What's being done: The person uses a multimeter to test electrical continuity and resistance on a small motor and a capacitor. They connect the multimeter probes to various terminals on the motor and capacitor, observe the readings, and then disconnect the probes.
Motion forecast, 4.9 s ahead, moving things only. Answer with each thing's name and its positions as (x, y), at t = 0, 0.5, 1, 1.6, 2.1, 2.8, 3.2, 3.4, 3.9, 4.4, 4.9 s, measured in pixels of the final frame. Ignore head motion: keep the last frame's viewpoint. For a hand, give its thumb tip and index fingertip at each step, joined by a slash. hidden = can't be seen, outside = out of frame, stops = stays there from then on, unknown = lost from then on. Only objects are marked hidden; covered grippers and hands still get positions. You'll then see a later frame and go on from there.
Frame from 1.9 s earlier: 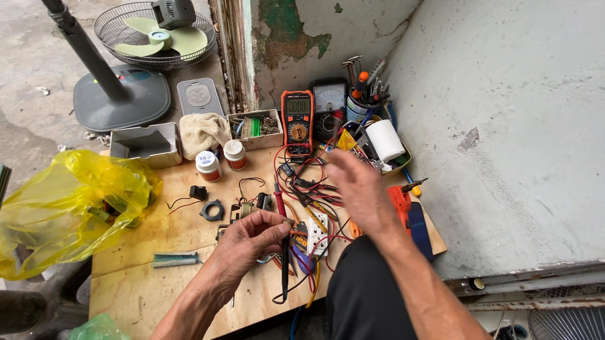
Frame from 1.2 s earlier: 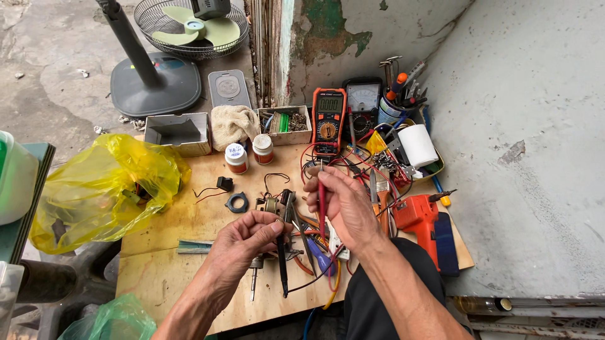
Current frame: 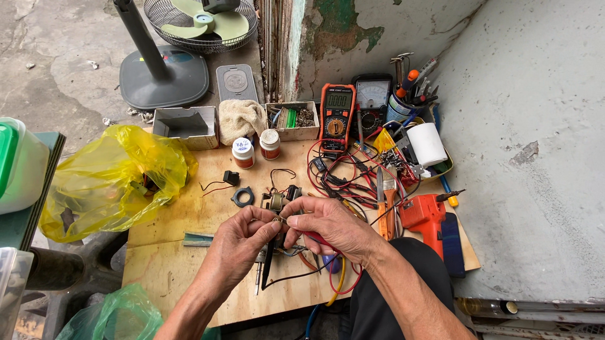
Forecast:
black multimeter probe: (268, 257) (265, 259) (268, 257) (272, 257) (274, 255) (274, 253) (276, 252) stops
right hand: (290, 222)/(284, 219) (292, 223)/(285, 221) (294, 220)/(283, 217) (291, 216)/(282, 211) (292, 215)/(281, 208) (291, 214)/(281, 207) (292, 212)/(282, 205) stops

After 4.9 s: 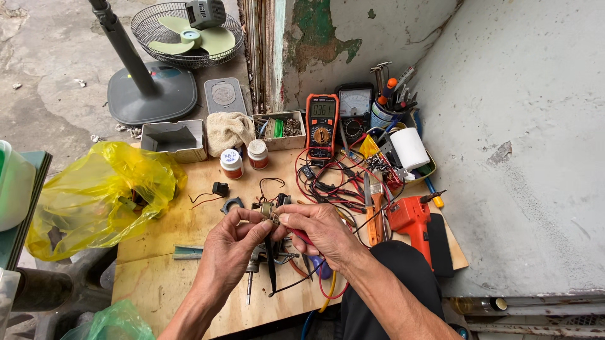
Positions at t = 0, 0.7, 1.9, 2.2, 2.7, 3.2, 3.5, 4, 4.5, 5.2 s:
black multimeter probe: (269, 260) (260, 236) (257, 219) (271, 206) (284, 206) (288, 204) (300, 198) (336, 191) (348, 191) (346, 187)
red multimeter probe: (299, 234) (283, 242) (274, 227) (285, 216) (298, 216) (301, 215) (313, 208) (346, 201) (357, 202) (355, 200)
small dark capacitor: hidden (246, 232) (256, 226) hidden hidden hidden (8, 88) stops
left hand: (269, 224)/(267, 224) (243, 213)/(236, 213) (232, 215)/(231, 211) (269, 253)/(273, 236) (111, 162)/(95, 159) (192, 181)/(200, 177) (203, 176)/(209, 175) (252, 182)/(257, 184) (293, 186)/(294, 167) (301, 169)/(292, 166)
right hand: (283, 220)/(272, 211) (261, 257)/(261, 230) (250, 243)/(250, 238) (260, 222)/(268, 235) (275, 221)/(270, 228) (278, 218)/(274, 217) (292, 209)/(283, 208) (325, 200)/(315, 190) (338, 197)/(330, 190) (338, 196)/(329, 191)

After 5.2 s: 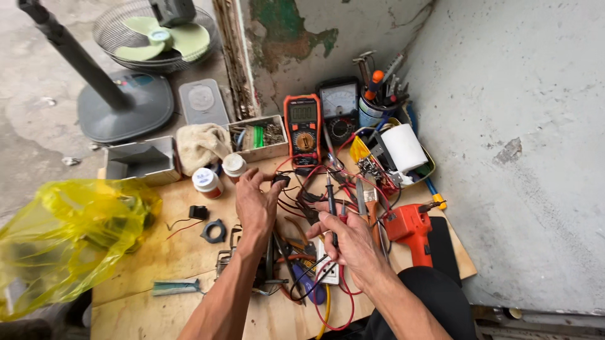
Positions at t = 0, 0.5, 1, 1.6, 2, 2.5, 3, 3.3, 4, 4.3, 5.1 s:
black multimeter probe: (332, 203) (306, 204) (269, 230) (247, 262) (235, 280) (230, 283) (230, 271) (234, 283) (238, 288) (245, 292) (250, 297)
red multimeter probe: (343, 217) (329, 224) (289, 245) (265, 274) (264, 285) (261, 284) (267, 279) (264, 284) (270, 280) (273, 278) (282, 272)
dark gray box capacitor with printed label and red wires: (281, 180) (255, 203) (239, 280) (223, 313) (227, 305) (227, 303) (220, 303) (220, 303) (214, 304) (220, 306) (225, 310)
left hand: (284, 181)/(274, 178) (249, 206)/(253, 210) (240, 283)/(235, 254) (197, 286)/(202, 289) (196, 285)/(200, 270) (206, 281)/(213, 271) (200, 280)/(205, 269) (200, 281)/(210, 267) (201, 281)/(196, 275) (208, 281)/(205, 273) (214, 284)/(213, 274)
right hand: (322, 215)/(314, 207) (297, 221)/(294, 214) (258, 252)/(261, 253) (240, 285)/(249, 290) (240, 291)/(247, 292) (241, 293)/(248, 299) (243, 284)/(246, 282) (240, 293)/(247, 294) (242, 276)/(243, 275) (250, 259)/(243, 253) (265, 255)/(262, 248)

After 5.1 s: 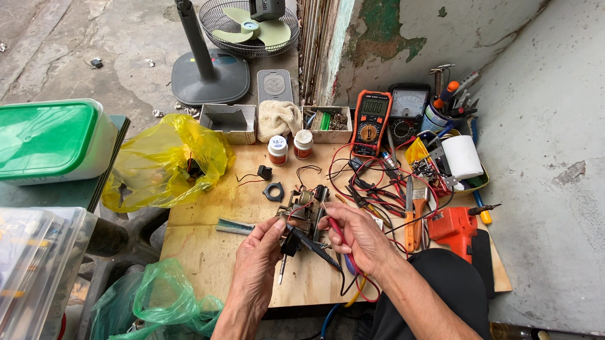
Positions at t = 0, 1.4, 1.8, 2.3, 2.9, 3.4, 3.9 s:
black multimeter probe: (308, 243) (314, 248) (311, 243) (310, 241) (313, 241) (321, 240) (327, 239)
dark gray box capacitor with printed label and red wires: (289, 245) (292, 251) (294, 254) (294, 254) (296, 253) (305, 251) (310, 249)
left hand: (283, 223)/(280, 217) (287, 227)/(283, 226) (281, 228)/(278, 226) (281, 228)/(277, 228) (284, 226)/(282, 227) (294, 223)/(293, 226) (299, 221)/(299, 224)
right hand: (327, 212)/(323, 207) (326, 213)/(315, 205) (326, 214)/(317, 205) (326, 215)/(316, 207) (327, 213)/(318, 202) (338, 214)/(327, 202) (340, 212)/(332, 201)

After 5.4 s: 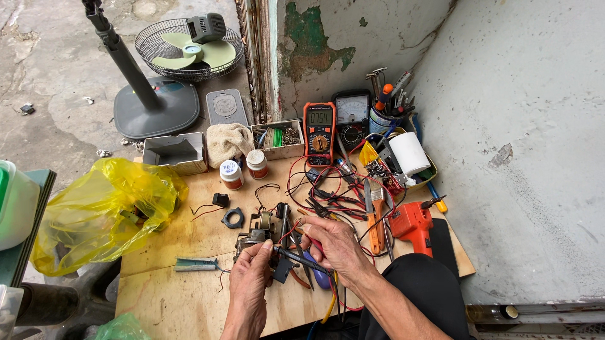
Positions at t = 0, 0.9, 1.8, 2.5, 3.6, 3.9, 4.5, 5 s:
black multimeter probe: (298, 258) (297, 259) (298, 260) (297, 260) (291, 244) (289, 237) (298, 228) (291, 230)
dark gray box capacitor with printed label and red wires: (283, 270) (282, 271) (282, 271) (282, 272) (263, 249) (269, 254) (277, 256) (276, 246)
left hand: (269, 243)/(268, 247) (269, 242)/(268, 248) (268, 243)/(267, 248) (268, 242)/(267, 246) (236, 235)/(242, 243) (253, 239)/(260, 238) (259, 242)/(262, 236) (261, 244)/(256, 233)
right hand: (306, 228)/(297, 218) (303, 229)/(295, 219) (302, 229)/(293, 221) (302, 229)/(292, 221) (283, 238)/(302, 245) (275, 252)/(275, 241) (287, 237)/(290, 237) (282, 241)/(290, 243)

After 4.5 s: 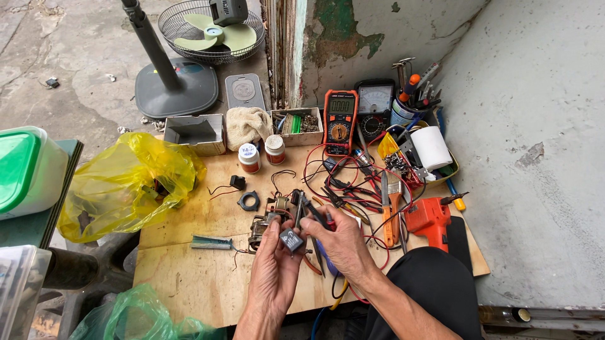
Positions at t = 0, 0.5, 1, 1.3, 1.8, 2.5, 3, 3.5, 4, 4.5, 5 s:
black multimeter probe: (316, 213) (308, 215) (309, 213) (309, 212) (310, 213) (310, 212) (334, 207) (333, 198) (351, 196) (342, 197) (344, 194)
red multimeter probe: (330, 223) (324, 225) (325, 223) (326, 223) (327, 223) (328, 225) (341, 216) (340, 207) (358, 205) (350, 205) (352, 205)
dark gray box capacitor with printed label and red wires: (292, 240) (291, 230) (293, 230) (294, 229) (294, 230) (297, 229) (249, 206) hidden hidden hidden (227, 194)
black box capacitor with dark wires: (297, 196) (297, 196) (297, 196) (297, 196) (297, 196) (297, 196) (297, 196) (296, 198) (290, 175) (240, 172) (236, 174)
left hand: (275, 225)/(277, 220) (277, 227)/(272, 216) (278, 228)/(272, 217) (279, 228)/(272, 217) (279, 228)/(273, 217) (297, 230)/(286, 220) (238, 205)/(240, 194) (301, 192)/(290, 190) (283, 174)/(281, 173) (249, 175)/(233, 169) (296, 184)/(295, 186)
right hand: (304, 221)/(307, 222) (298, 225)/(306, 227) (305, 229)/(303, 228) (305, 228)/(303, 228) (305, 228)/(303, 228) (306, 227)/(308, 226) (327, 215)/(332, 200) (325, 211)/(323, 205) (343, 204)/(341, 200) (334, 208)/(332, 202) (336, 204)/(334, 198)

